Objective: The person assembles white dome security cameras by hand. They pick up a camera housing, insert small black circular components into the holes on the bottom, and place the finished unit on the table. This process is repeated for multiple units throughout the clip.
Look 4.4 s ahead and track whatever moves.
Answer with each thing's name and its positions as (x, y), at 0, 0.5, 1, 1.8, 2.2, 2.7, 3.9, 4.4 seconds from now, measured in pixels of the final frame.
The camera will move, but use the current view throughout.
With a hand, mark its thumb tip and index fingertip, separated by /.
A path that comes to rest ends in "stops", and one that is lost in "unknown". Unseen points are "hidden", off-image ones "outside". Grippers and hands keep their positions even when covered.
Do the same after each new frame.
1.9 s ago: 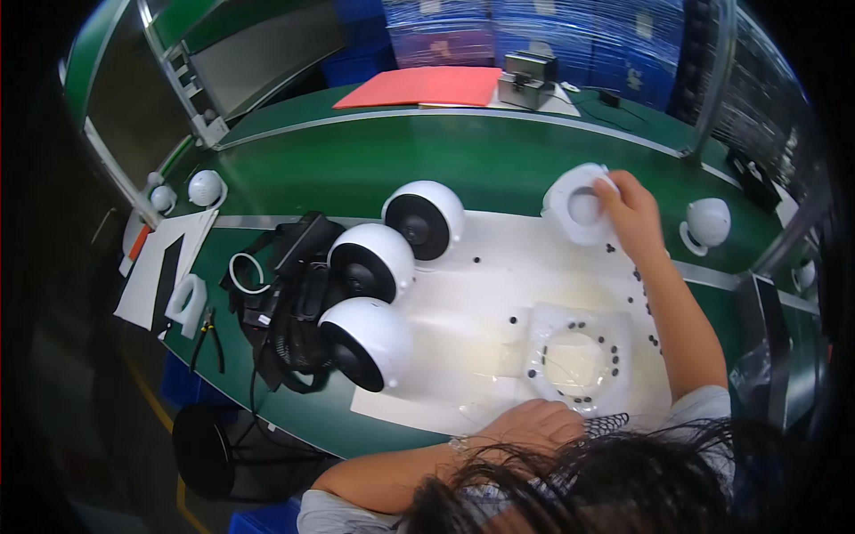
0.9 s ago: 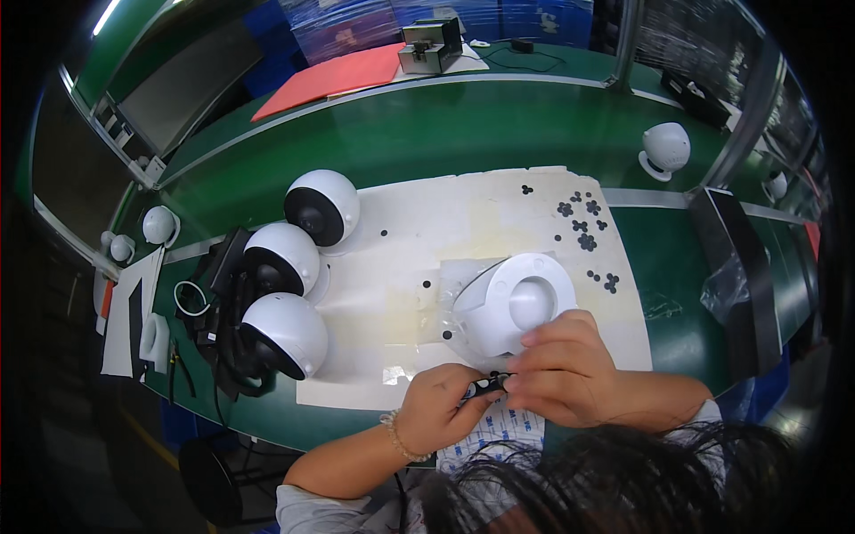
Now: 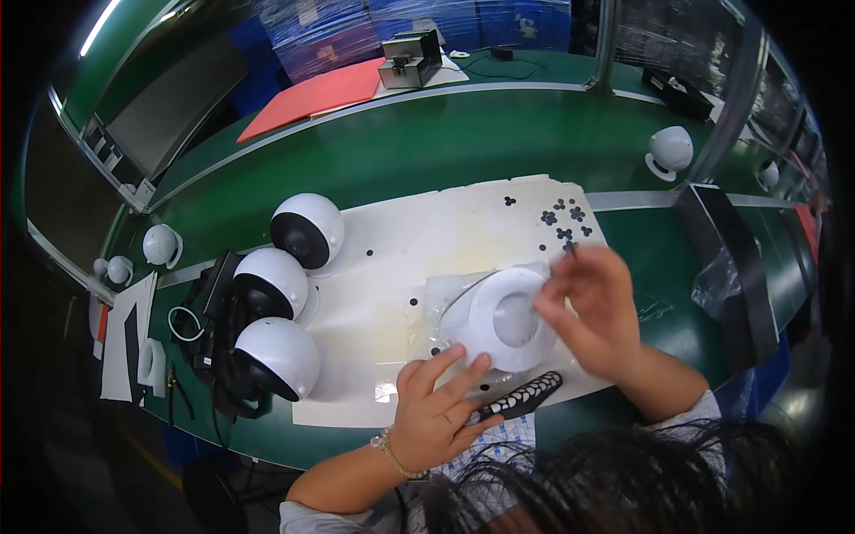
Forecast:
right hand: (545, 321)/(554, 274) (537, 295)/(541, 229) (523, 310)/(536, 249) (539, 357)/(532, 340) (528, 368)/(528, 364) (538, 375)/(537, 353) (558, 340)/(557, 331) (564, 294)/(549, 294)

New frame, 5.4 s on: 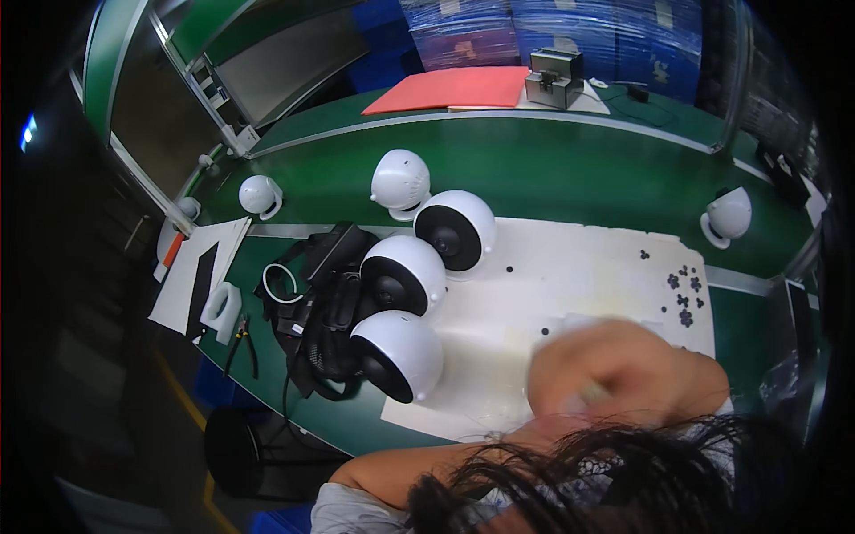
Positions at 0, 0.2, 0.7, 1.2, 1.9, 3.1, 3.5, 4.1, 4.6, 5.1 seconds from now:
white dome camera: (399, 182) (399, 182) (399, 182) (399, 182) (497, 157) (643, 365) stops
left hand: (563, 473)/(609, 451) (570, 473)/(607, 445) (584, 458)/(594, 450) (570, 478)/(586, 457) (569, 474)/(605, 453) (569, 447)/(573, 432) (565, 443)/(562, 430) (566, 439)/(562, 428) (565, 436)/(554, 428) (570, 438)/(555, 434)
right hand: (561, 431)/(536, 422) (625, 519)/(602, 521) (644, 512)/(633, 514) (651, 487)/(639, 491) (516, 206)/(516, 193) (635, 445)/(647, 410) (659, 435)/(661, 407) (657, 428)/(667, 412) (648, 435)/(643, 433) (627, 463)/(626, 462)

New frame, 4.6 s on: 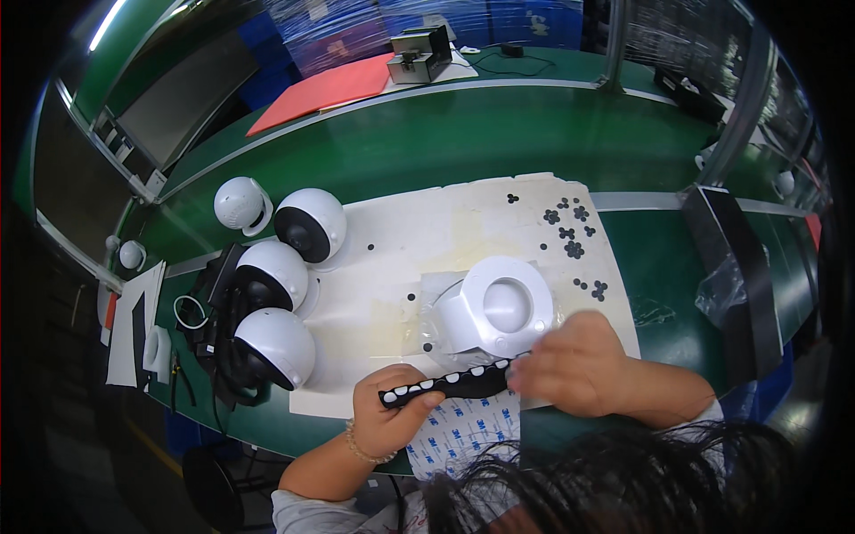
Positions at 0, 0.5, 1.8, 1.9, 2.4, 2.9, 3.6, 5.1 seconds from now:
white dome camera: (493, 308) (493, 308) (490, 319) (489, 319) (479, 325) (486, 319) (479, 315) (495, 312)
sheet of black adhesive pads: (452, 386) (452, 389) (495, 399) (497, 399) (497, 400) (498, 398) (487, 402) (497, 394)
left hand: (441, 396)/(429, 391) (448, 398)/(434, 396) (457, 412)/(476, 398) (458, 410)/(477, 396) (460, 414)/(479, 396) (464, 423)/(480, 395) (473, 411)/(480, 392) (473, 410)/(474, 394)
right hand: (535, 380)/(511, 380) (505, 415)/(488, 414) (533, 284)/(532, 235) (516, 293)/(510, 235) (497, 306)/(480, 259) (527, 332)/(518, 313) (514, 365)/(510, 355) (546, 339)/(543, 330)

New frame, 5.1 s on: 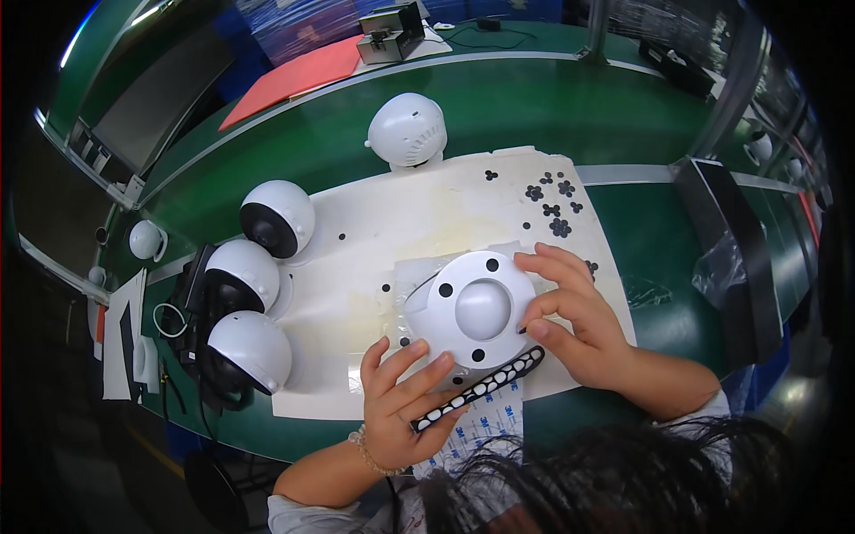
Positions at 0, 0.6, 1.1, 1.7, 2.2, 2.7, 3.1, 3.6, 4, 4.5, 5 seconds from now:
white dome camera: (470, 307) (473, 307) (529, 145) (677, 112) stops
white dome camera: (407, 129) (407, 129) (407, 129) (488, 97) (470, 293) (472, 311) (472, 311) (472, 311) (472, 311) (474, 319) (469, 318)
sheet of black adhesive pads: (481, 390) (482, 389) (491, 396) (515, 388) (482, 406) (456, 390) (449, 387) (453, 386) (460, 388) (478, 395) (477, 395)
left hand: (457, 408)/(456, 392) (457, 407)/(456, 392) (460, 417)/(465, 395) (476, 418)/(491, 388) (455, 422)/(473, 392) (439, 402)/(434, 389) (439, 401)/(427, 392) (439, 401)/(429, 393) (447, 408)/(439, 393) (443, 422)/(457, 393) (443, 418)/(453, 390)
right hand: (531, 331)/(528, 321) (548, 306)/(539, 277) (571, 165)/(568, 156) (473, 150)/(479, 129) (529, 242)/(519, 239) (515, 388)/(505, 361) (529, 382)/(527, 362) (533, 399)/(514, 400) (504, 438)/(474, 456) (516, 274)/(510, 184) (515, 288)/(508, 242)

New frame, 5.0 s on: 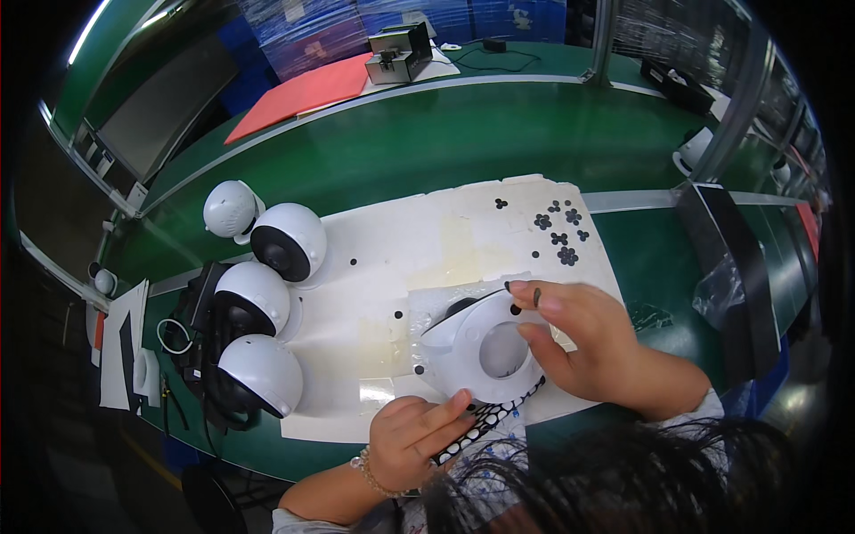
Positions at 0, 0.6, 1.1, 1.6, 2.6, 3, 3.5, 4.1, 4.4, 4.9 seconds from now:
white dome camera: (484, 347) (470, 353) (478, 345) (477, 344) (487, 342) (487, 342) (551, 165) (615, 146) stops
white dome camera: (232, 210) (232, 210) (232, 210) (232, 210) (232, 210) (232, 210) (232, 210) (378, 151) (447, 176) (484, 334)
sheet of black adhesive pads: (489, 419) (487, 423) (485, 422) (481, 425) (490, 415) (488, 414) (497, 417) (519, 406) (517, 413) (482, 405)
left hand: (455, 441)/(467, 415) (459, 447)/(471, 416) (459, 436)/(470, 414) (464, 436)/(473, 413) (458, 436)/(468, 415) (457, 435)/(466, 414) (461, 439)/(472, 419) (469, 450)/(501, 411) (463, 451)/(499, 420) (465, 421)/(460, 407)
right hand: (531, 321)/(531, 281) (492, 338)/(475, 300) (524, 385)/(520, 379) (515, 394)/(511, 384) (546, 363)/(547, 355) (563, 356)/(564, 326) (582, 185)/(578, 172) (398, 210)/(402, 190) (467, 159)/(473, 148) (528, 342)/(534, 296)

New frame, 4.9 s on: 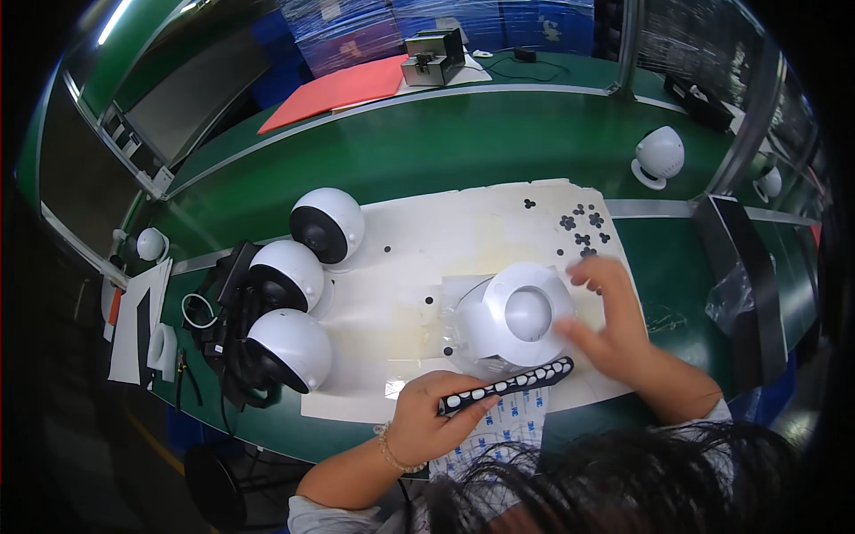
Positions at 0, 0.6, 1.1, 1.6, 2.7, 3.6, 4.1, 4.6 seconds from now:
sheet of black adhesive pads: (508, 386) (495, 390) (472, 407) (490, 413) (519, 402) stops
left hand: (490, 401)/(486, 387) (487, 399)/(478, 388) (483, 408)/(481, 389) (481, 411)/(490, 389) (493, 424)/(494, 408) stops
right hand: (554, 324)/(562, 280) (532, 412)/(522, 412) (506, 420)/(488, 414) (528, 407)/(511, 389) (551, 306)/(540, 263) (550, 351)/(549, 312) (524, 316)/(498, 262) (549, 328)/(544, 300)

